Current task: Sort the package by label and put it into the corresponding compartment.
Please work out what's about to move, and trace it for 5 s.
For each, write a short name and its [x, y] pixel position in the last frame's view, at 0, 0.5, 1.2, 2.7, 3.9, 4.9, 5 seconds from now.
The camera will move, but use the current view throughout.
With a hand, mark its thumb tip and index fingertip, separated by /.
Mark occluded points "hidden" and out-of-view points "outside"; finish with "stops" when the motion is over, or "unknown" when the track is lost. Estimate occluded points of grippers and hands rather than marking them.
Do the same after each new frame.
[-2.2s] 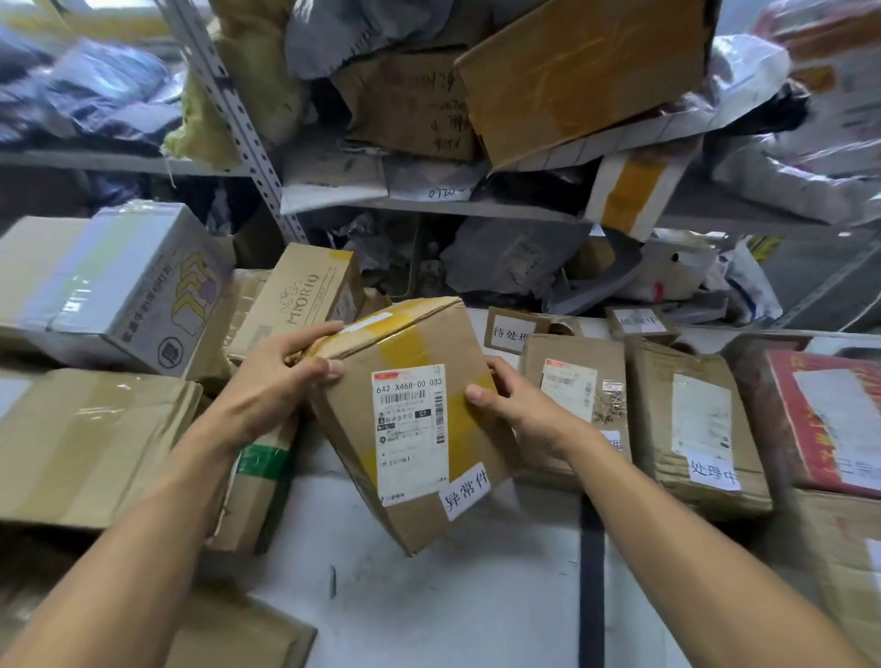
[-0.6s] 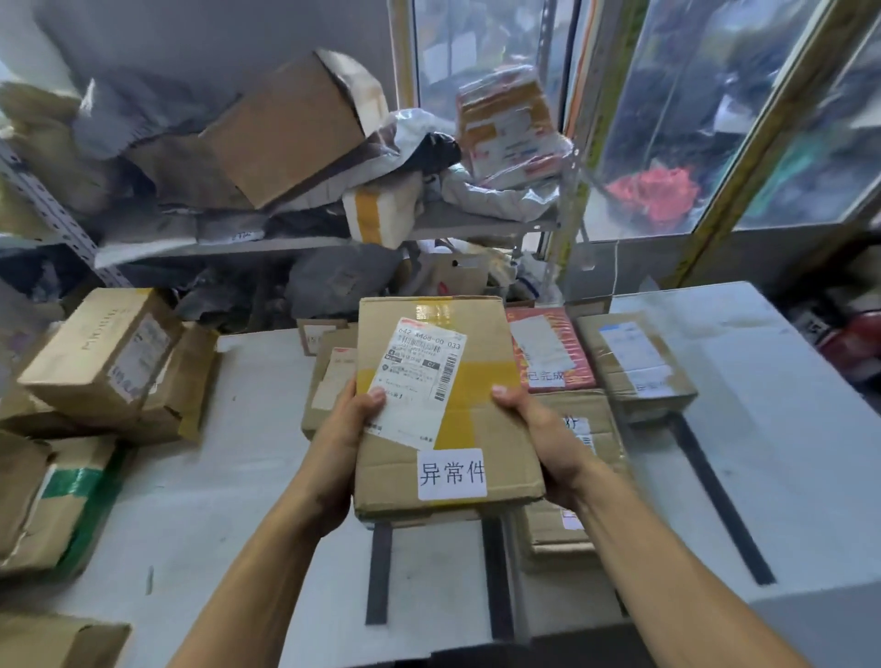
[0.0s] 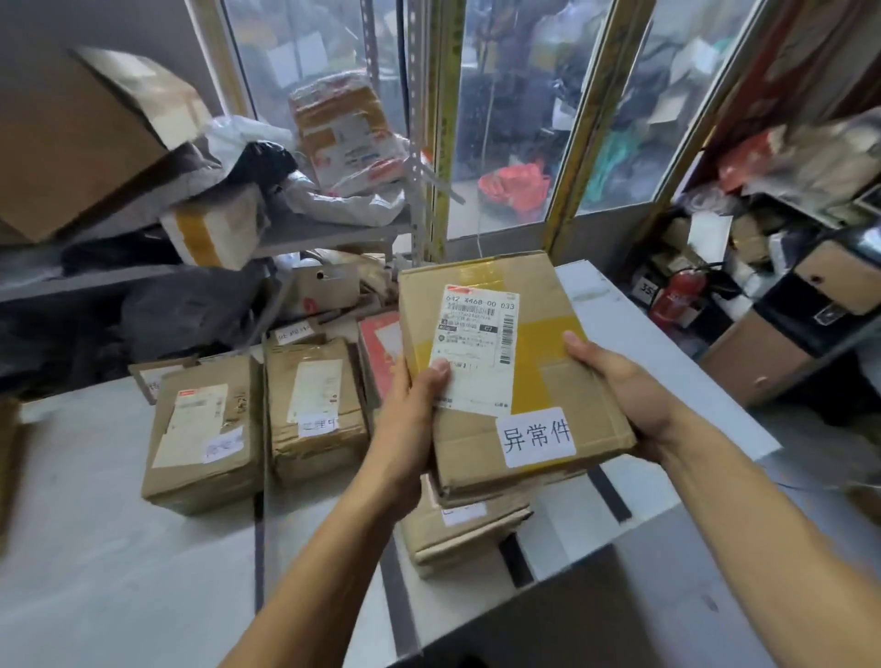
yellow-taped cardboard box labeled 异常件: [512, 369] [627, 418] [598, 435] [574, 441] hidden hidden hidden
left hand: [446, 365]/[442, 343] [585, 402]/[542, 396] [545, 426]/[531, 423] [541, 445]/[533, 445] [219, 288]/[230, 293] [286, 329]/[276, 324] [282, 327]/[272, 322]
right hand: [561, 335]/[525, 349] [666, 382]/[637, 398] [628, 404]/[605, 420] [594, 419]/[590, 420] [299, 298]/[306, 295] [311, 318]/[322, 314] [309, 315]/[318, 308]

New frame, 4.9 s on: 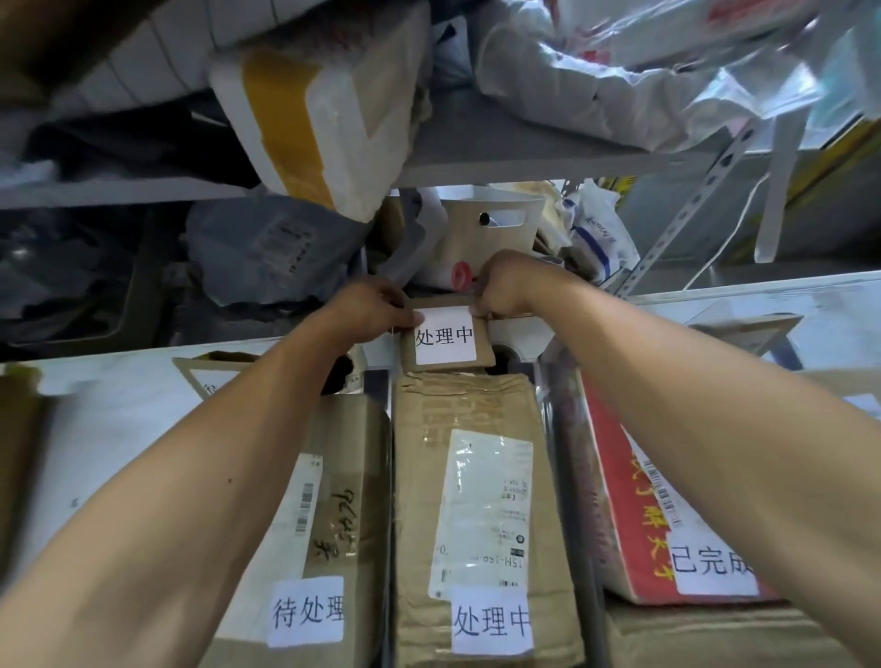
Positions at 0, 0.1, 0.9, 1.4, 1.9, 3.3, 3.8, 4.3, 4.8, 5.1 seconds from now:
small cardboard sign reading 待处理: [216, 377] [216, 377] [216, 377] [216, 377] [239, 383] [316, 355] stops
left hand: [423, 321]/[409, 310] [419, 318]/[404, 308] [423, 312]/[420, 320] [333, 290]/[341, 295] [224, 370]/[246, 350] [303, 340]/[317, 314] [286, 340]/[301, 305] [190, 384]/[198, 331] outside outside
right hand: [468, 310]/[485, 300] [468, 307]/[480, 289] [478, 335]/[480, 318] [475, 330]/[476, 304] [429, 302]/[420, 274] [331, 305]/[328, 280] [314, 313]/[310, 291] [247, 364]/[243, 299] outside outside

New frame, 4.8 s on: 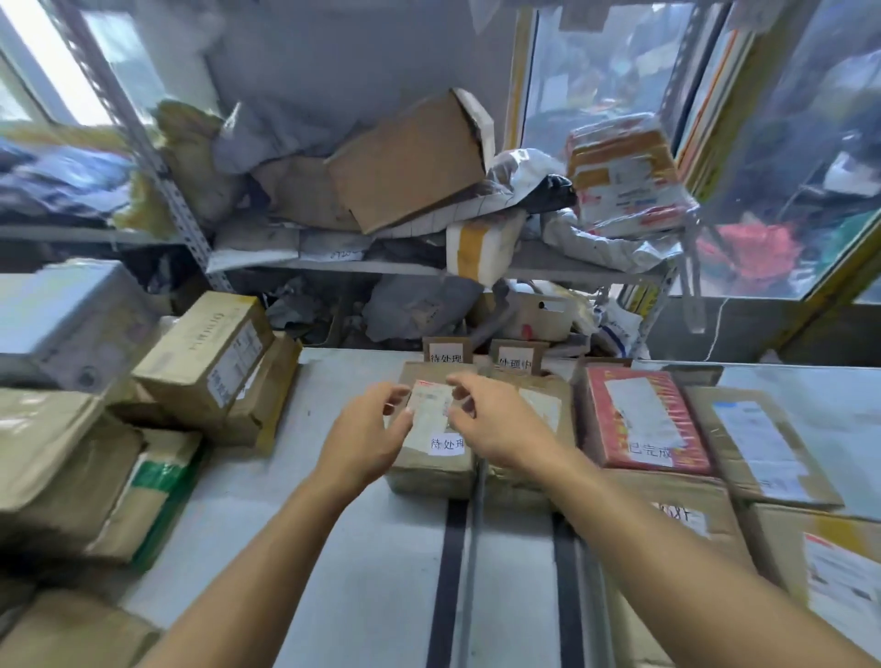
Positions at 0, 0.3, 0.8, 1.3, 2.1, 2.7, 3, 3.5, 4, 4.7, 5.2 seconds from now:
narrow MIORIO box labeled 待处理: [207, 355] [207, 355] [207, 355] [233, 346] [271, 337] [340, 511] [374, 578] [420, 565] [415, 562] [402, 578] [402, 578]
worn taped cardboard box labeled 处理中: [48, 461] [48, 461] [48, 461] [48, 461] [48, 461] [48, 461] [48, 461] [48, 461] [48, 461] [48, 461] [85, 461]
left hand: [409, 405]/[407, 386] [372, 432]/[371, 412] [180, 451]/[183, 433] [194, 366]/[151, 336] [186, 359]/[208, 349] [289, 572]/[287, 543] [325, 648]/[325, 612] [386, 628]/[383, 576] [379, 614]/[368, 565] [132, 523]/[122, 496] outside
right hand: [448, 403]/[444, 372] [408, 433]/[405, 396] [236, 426]/[247, 396] [209, 371]/[220, 357] [263, 344]/[269, 335] [353, 547]/[355, 518] [390, 617]/[384, 596] [384, 638]/[450, 563] [387, 606]/[430, 541] [197, 516]/[219, 464] [37, 419]/[84, 381]

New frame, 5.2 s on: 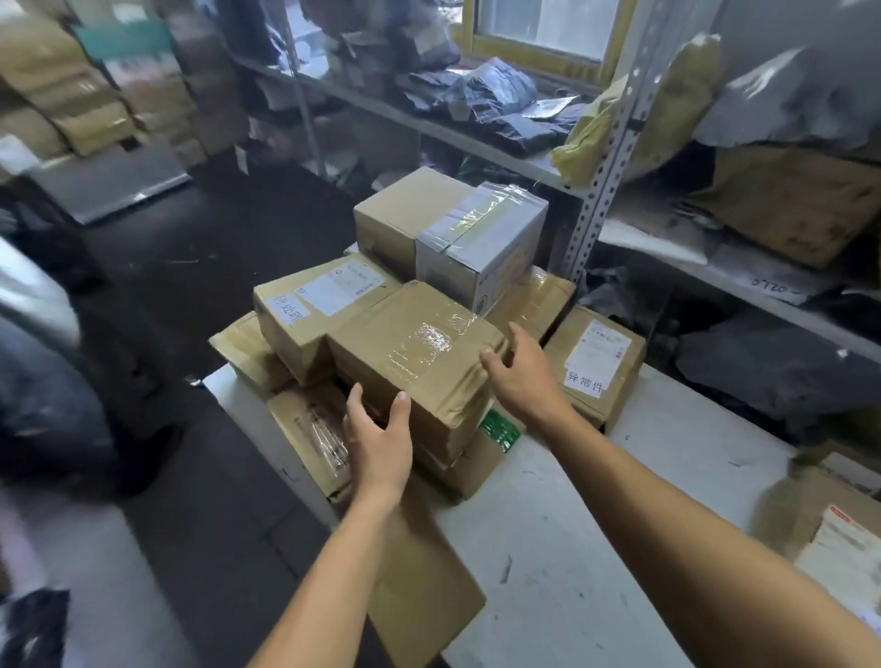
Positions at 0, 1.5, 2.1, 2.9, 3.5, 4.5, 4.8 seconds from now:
worn taped cardboard box labeled 处理中: [417, 361] [570, 431] [643, 457] [661, 452] [728, 461] outside outside
left hand: [399, 393]/[356, 381] [609, 490]/[572, 447] [853, 568]/[685, 459] [721, 487]/[697, 440] [806, 526]/[756, 449] outside outside
right hand: [481, 348]/[509, 322] [729, 471]/[681, 483] [823, 527]/[798, 511] [847, 559]/[789, 558] outside/[878, 557] outside outside

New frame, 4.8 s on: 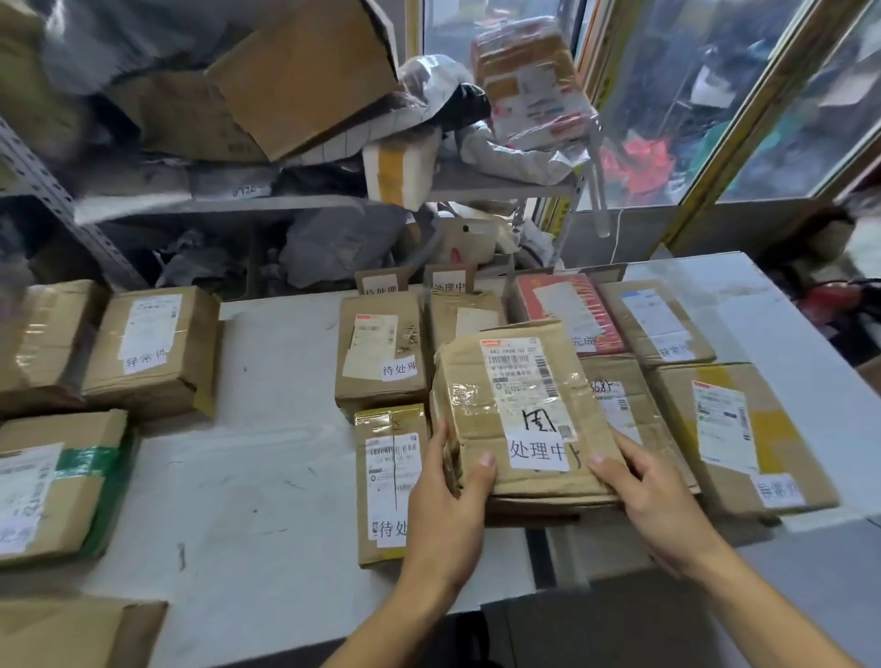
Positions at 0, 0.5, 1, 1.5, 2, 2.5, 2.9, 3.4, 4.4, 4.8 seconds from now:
worn taped cardboard box labeled 处理中: [524, 420] [535, 440] [542, 443] [543, 445] [526, 445] [513, 460] [501, 456] [498, 460] [483, 445] [483, 445]
left hand: [489, 451]/[459, 412] [508, 473]/[470, 430] [520, 484]/[480, 435] [513, 484]/[470, 432] [488, 474]/[458, 431] [481, 498]/[460, 453] [466, 483]/[438, 443] [460, 484]/[425, 440] [311, 434]/[275, 398] [73, 475]/[44, 449]
right hand: [588, 455]/[569, 428] [589, 480]/[580, 450] [594, 480]/[582, 455] [595, 482]/[584, 455] [576, 481]/[567, 450] [564, 504]/[559, 466] [545, 486]/[559, 451] [534, 489]/[553, 450] [365, 416]/[370, 365] [144, 446]/[157, 395]

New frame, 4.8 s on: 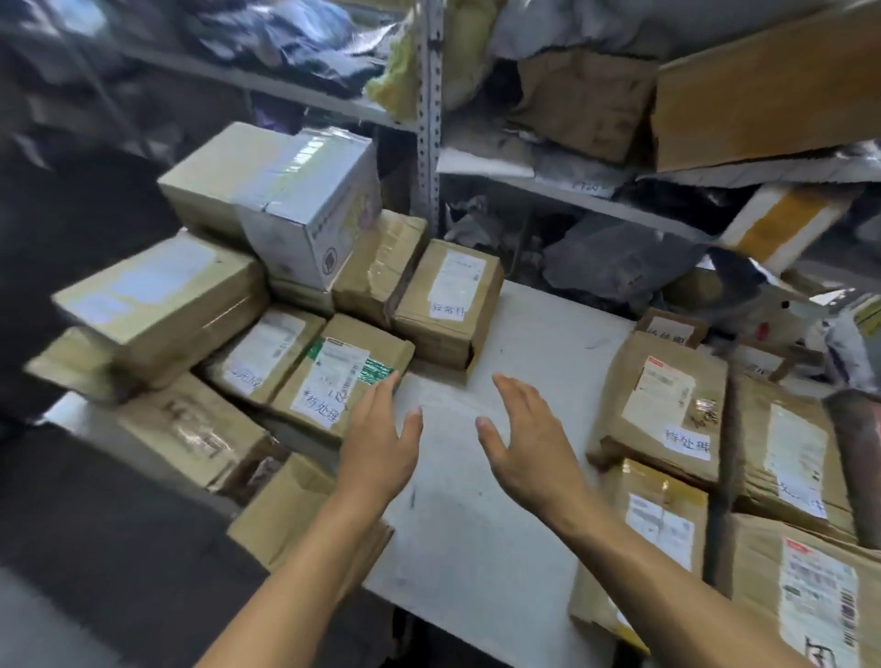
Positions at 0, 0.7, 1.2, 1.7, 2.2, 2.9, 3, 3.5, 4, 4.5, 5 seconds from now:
green-taped cardboard box labeled 待处理: [341, 376] [366, 390] [429, 433] [588, 413] [639, 379] [644, 385] [650, 387] [680, 409] stops
small plain creased cardboard box: [289, 521] [289, 521] [289, 521] [289, 521] [289, 521] [289, 521] [289, 521] [289, 521] [289, 521] [317, 530] [401, 452]
left hand: [413, 405]/[394, 368] [319, 378]/[302, 355] [380, 409]/[376, 388] [581, 388]/[580, 372] [670, 357]/[670, 349] [667, 359]/[642, 333] [654, 353]/[628, 328] [425, 341]/[430, 328] [166, 429]/[159, 411] [242, 508]/[240, 514] [340, 428]/[321, 418]
right hand: [479, 414]/[495, 369] [359, 389]/[393, 367] [434, 431]/[458, 391] [659, 427]/[691, 389] [737, 394]/[744, 376] [738, 392]/[770, 383] [745, 386]/[780, 371] [489, 335]/[507, 305] [261, 422]/[279, 391] [297, 474]/[314, 461] [428, 392]/[414, 414]

